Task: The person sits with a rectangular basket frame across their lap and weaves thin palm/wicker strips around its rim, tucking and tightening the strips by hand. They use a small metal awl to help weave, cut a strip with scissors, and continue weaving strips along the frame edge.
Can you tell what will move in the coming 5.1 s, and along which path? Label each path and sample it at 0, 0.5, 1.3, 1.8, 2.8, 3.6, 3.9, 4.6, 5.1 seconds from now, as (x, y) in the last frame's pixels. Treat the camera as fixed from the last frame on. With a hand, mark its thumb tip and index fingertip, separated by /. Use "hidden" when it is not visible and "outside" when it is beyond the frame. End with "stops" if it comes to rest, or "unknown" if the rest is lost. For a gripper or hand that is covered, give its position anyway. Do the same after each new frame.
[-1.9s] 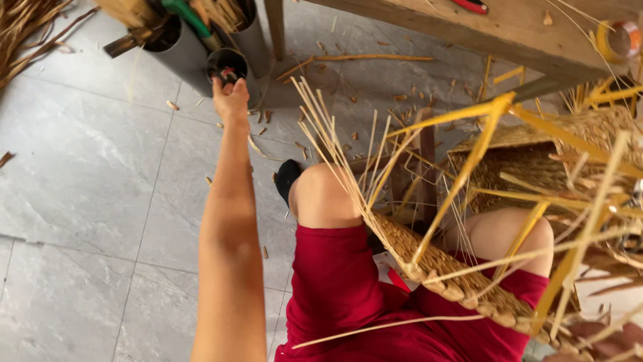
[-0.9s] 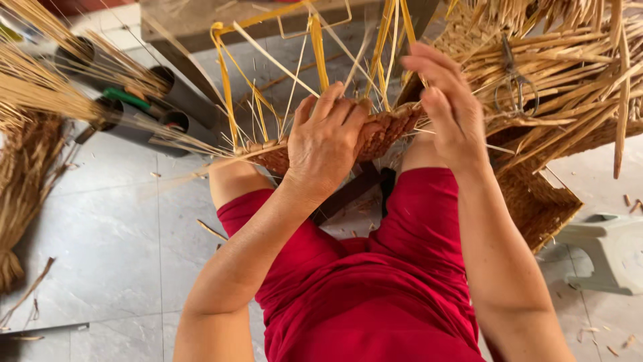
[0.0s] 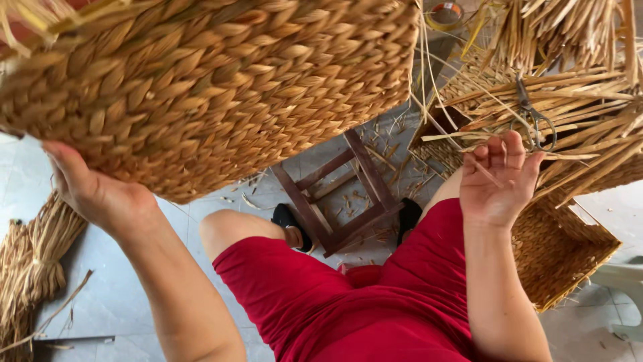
yellow rectangular basket frame with woven panel: (216, 85) (304, 109) (298, 132) (299, 141) (312, 126) (325, 144) (327, 143) (360, 186) (356, 184)
left hand: (49, 149)/(46, 114) (166, 188)/(173, 155) (160, 201)/(165, 171) (165, 196)/(175, 169) (212, 165)/(203, 159) (225, 191)/(210, 185) (231, 186)/(221, 180) (277, 263)/(248, 247) (308, 236)/(295, 230)
right hand: (529, 154)/(507, 143) (442, 160)/(427, 132) (439, 106)/(453, 95) (460, 121)/(453, 118) (489, 81)/(484, 74) (472, 100)/(462, 96) (459, 109)/(454, 113) (459, 203)/(459, 177) (343, 265)/(343, 199)

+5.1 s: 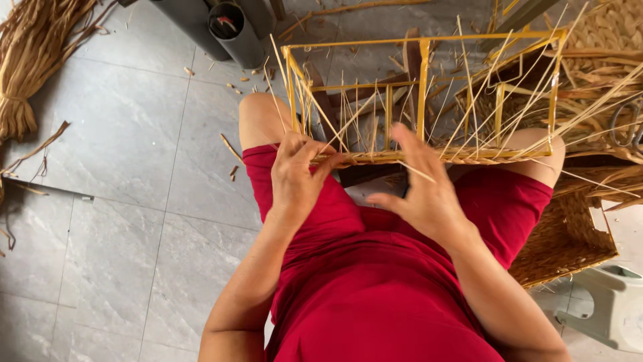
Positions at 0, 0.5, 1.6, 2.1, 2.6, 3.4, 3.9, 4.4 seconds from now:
left hand: (340, 157)/(328, 146) (317, 91)/(334, 98) (370, 183)/(366, 170) (374, 169)/(378, 161) (373, 179)/(368, 177) (378, 173)/(374, 162) (393, 166)/(385, 174) (383, 147)/(381, 153)
right hand: (372, 201)/(404, 127) (352, 98)/(345, 110) (376, 169)/(354, 147) (407, 167)/(407, 161) (418, 188)/(413, 174) (412, 175)/(425, 179) (402, 172)/(411, 178) (402, 175)/(409, 179)

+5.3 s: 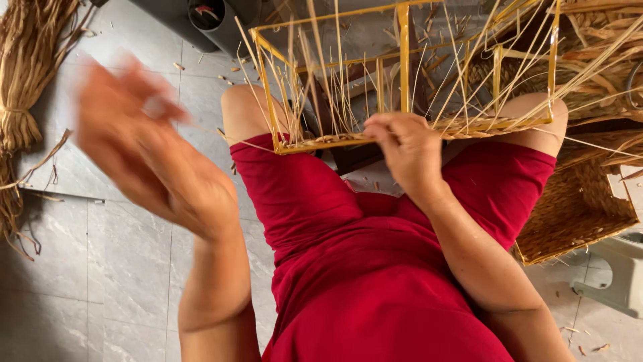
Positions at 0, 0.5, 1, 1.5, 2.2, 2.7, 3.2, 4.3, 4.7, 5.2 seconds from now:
yellow rectangular basket frame with woven panel: (405, 85) (395, 94) (386, 93) (378, 87) (383, 86) (397, 84) (381, 82) (395, 82) (385, 87) (387, 88)
left hand: (192, 120)/(225, 115) (421, 172)/(419, 130) (414, 133)/(410, 132) (447, 139)/(439, 132) (447, 95)/(450, 79) (487, 125)/(479, 147) (459, 77)/(463, 84) (491, 148)/(501, 92) (477, 115)/(475, 139) (488, 155)/(485, 138)
right hand: (369, 121)/(370, 116) (573, 131)/(571, 125) (500, 165)/(532, 142) (469, 118)/(469, 115) (471, 84)/(458, 86) (553, 27)/(509, 46) (445, 130)/(461, 113) (499, 87)/(476, 105) (521, 109)/(518, 74) (497, 159)/(494, 136)

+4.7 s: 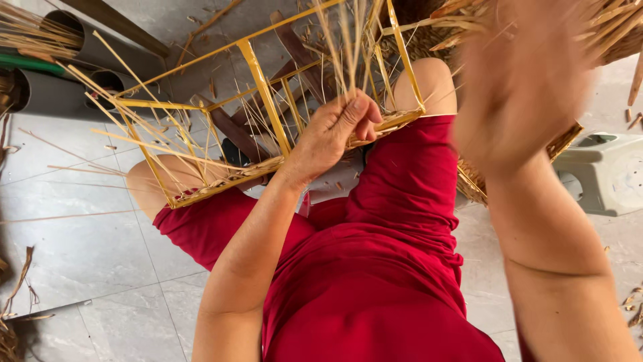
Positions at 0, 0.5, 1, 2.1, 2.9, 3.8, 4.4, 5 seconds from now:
yellow rectangular basket frame with woven panel: (269, 109) (272, 108) (272, 108) (273, 105) (284, 109) (275, 108) stops
left hand: (362, 102)/(374, 122) (388, 134)/(380, 120) (382, 140)/(377, 136) (387, 97)/(384, 116) (291, 85)/(282, 55) (337, 141)/(326, 135) (271, 143)/(268, 126) (219, 71)/(228, 83)
right hand: (350, 106)/(330, 77) (401, 133)/(387, 114) (405, 129)/(404, 121) (418, 118)/(410, 129) (426, 130)/(427, 115) (423, 103)/(430, 89) (485, 90)/(486, 89) (501, 111)/(498, 109)

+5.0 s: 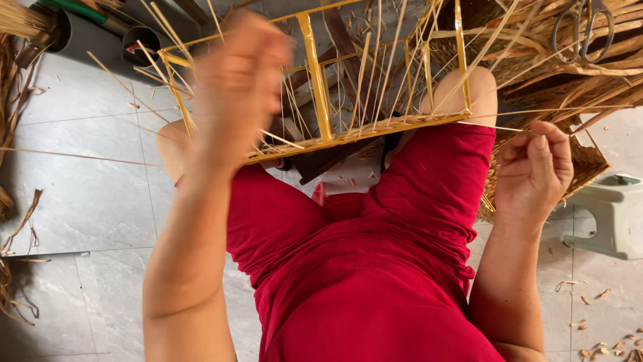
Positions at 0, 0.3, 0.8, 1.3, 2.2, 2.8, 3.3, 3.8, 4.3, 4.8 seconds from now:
yellow rectangular basket frame with woven panel: (320, 90) (320, 90) (322, 88) (325, 90) (305, 97) (323, 96) (331, 85) (335, 77) stops
left hand: (275, 46)/(282, 59) (326, 181)/(315, 152) (307, 117)/(302, 83) (337, 57)/(305, 21) (289, 175)/(292, 166) (195, 180)/(199, 159) (241, 193)/(229, 193) (340, 132)/(335, 128) (298, 155)/(287, 142) (309, 146)/(301, 139)
right hand: (541, 135)/(538, 133) (424, 153)/(415, 147) (337, 115)/(337, 103) (405, 167)/(391, 168) (442, 150)/(443, 137) (512, 127)/(518, 111) (526, 106)/(548, 90) unknown

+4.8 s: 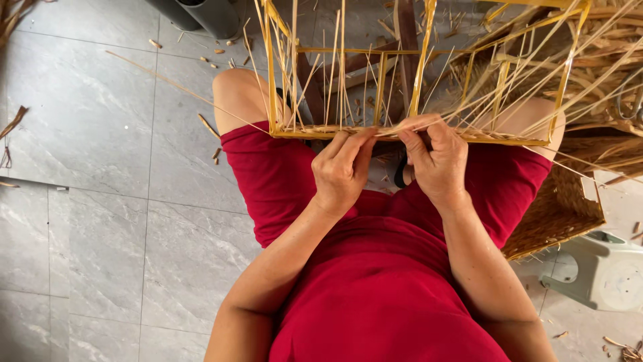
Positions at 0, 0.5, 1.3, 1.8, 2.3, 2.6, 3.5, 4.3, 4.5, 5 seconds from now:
yellow rectangular basket frame with woven panel: (420, 75) (420, 75) (419, 74) (421, 76) (424, 75) (422, 75) (404, 89) (403, 88) (408, 89) (358, 89)
left hand: (370, 137)/(368, 129) (343, 130)/(342, 129) (332, 132)/(329, 125) (315, 130)/(312, 124) (265, 115)/(271, 103) (291, 95)/(298, 95) (208, 134)/(204, 125) (327, 148)/(322, 130) (334, 147)/(333, 131) (315, 145)/(314, 131)
right hand: (402, 131)/(405, 128) (370, 130)/(371, 126) (354, 130)/(352, 114) (358, 132)/(353, 115) (380, 128)/(377, 118) (375, 123)/(372, 114) (440, 126)/(418, 123) (504, 155)/(483, 139) (542, 156)/(520, 137) outside

